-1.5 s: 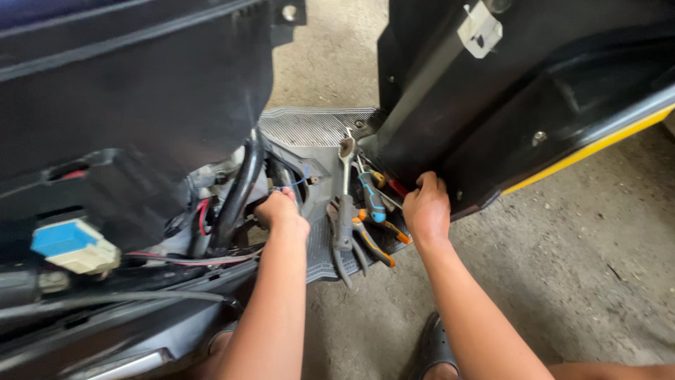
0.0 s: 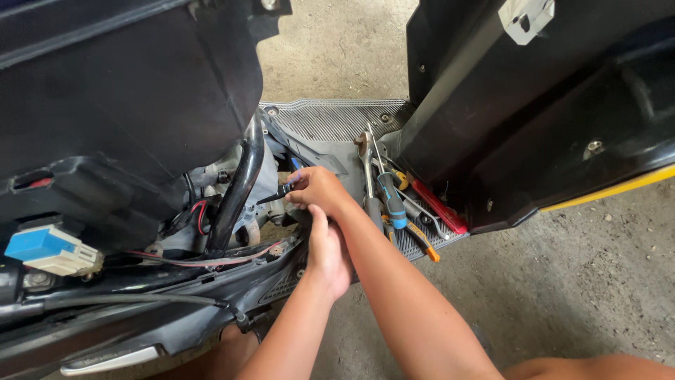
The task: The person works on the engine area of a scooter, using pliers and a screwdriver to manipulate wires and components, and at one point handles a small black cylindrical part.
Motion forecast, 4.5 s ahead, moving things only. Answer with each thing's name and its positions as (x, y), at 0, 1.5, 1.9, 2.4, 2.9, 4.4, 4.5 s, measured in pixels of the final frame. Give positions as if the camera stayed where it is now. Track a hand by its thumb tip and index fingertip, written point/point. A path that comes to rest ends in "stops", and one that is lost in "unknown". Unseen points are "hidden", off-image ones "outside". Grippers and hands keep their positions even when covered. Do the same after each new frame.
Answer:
left hand: (308, 206)/(361, 204) (292, 246)/(285, 247) (290, 239)/(289, 246) stops
right hand: (289, 200)/(288, 186) (276, 197)/(276, 191) (276, 193)/(277, 179) (273, 197)/(275, 186) stops

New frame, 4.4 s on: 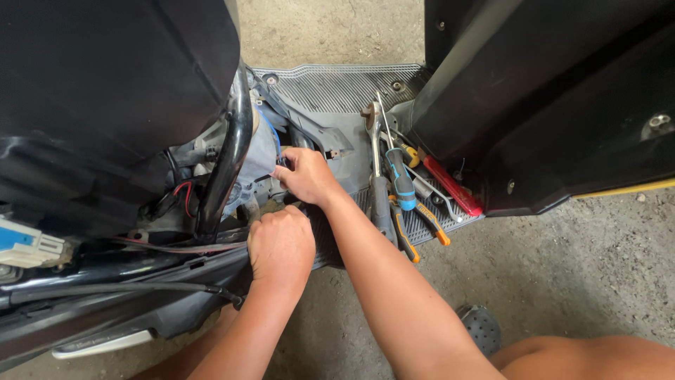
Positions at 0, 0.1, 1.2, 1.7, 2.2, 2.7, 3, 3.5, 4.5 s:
left hand: (292, 221)/(288, 226) (292, 221)/(288, 226) (293, 219)/(288, 226) (300, 222)/(289, 227) (298, 217)/(288, 225) (276, 205)/(261, 209) (263, 210)/(250, 202) (263, 206)/(248, 206) (273, 210)/(247, 210)
right hand: (273, 173)/(277, 169) (270, 175)/(274, 170) (271, 176)/(275, 164) (269, 179)/(276, 166) (268, 176)/(276, 162) (268, 176)/(277, 162) (271, 175)/(277, 165) (274, 169)/(276, 165) (276, 164)/(278, 154)

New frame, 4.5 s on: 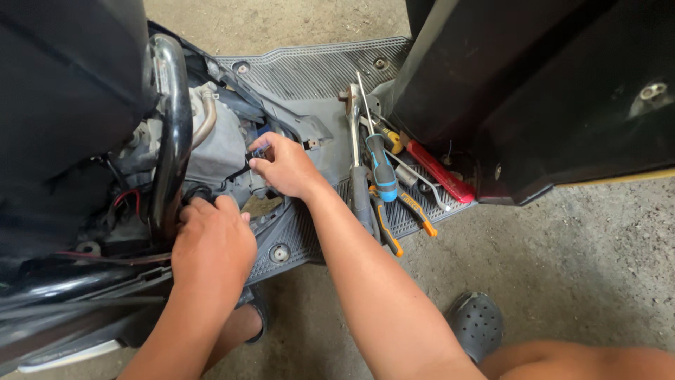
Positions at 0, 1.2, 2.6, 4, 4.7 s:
small black part with blue wire: (255, 157) (259, 159) (257, 166) (260, 171) (265, 165)
left hand: (247, 213)/(219, 214) (250, 213)/(224, 216) (248, 174)/(257, 166) (262, 168)/(264, 155) (253, 179)/(262, 167)
right hand: (252, 162)/(254, 150) (248, 170)/(259, 156) (327, 150)/(340, 129) (258, 185)/(249, 164) (334, 149)/(349, 102)

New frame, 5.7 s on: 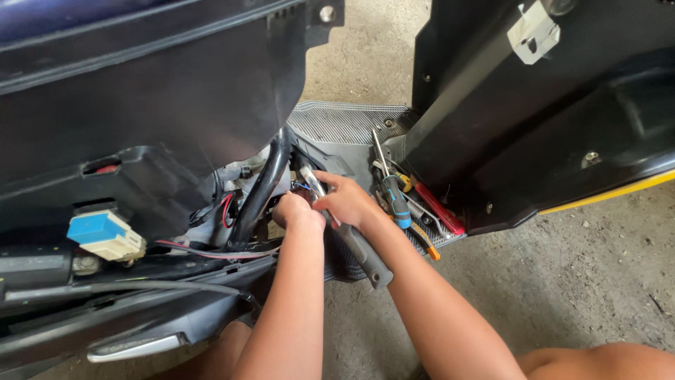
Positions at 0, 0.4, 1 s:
ratchet wrench with gray handle: (343, 226) (331, 218) (317, 169)
left hand: (289, 193)/(295, 186) (289, 189)/(297, 184) (280, 181)/(289, 178)
right hand: (315, 205)/(310, 176) (314, 194)/(307, 184) (300, 168)/(308, 168)

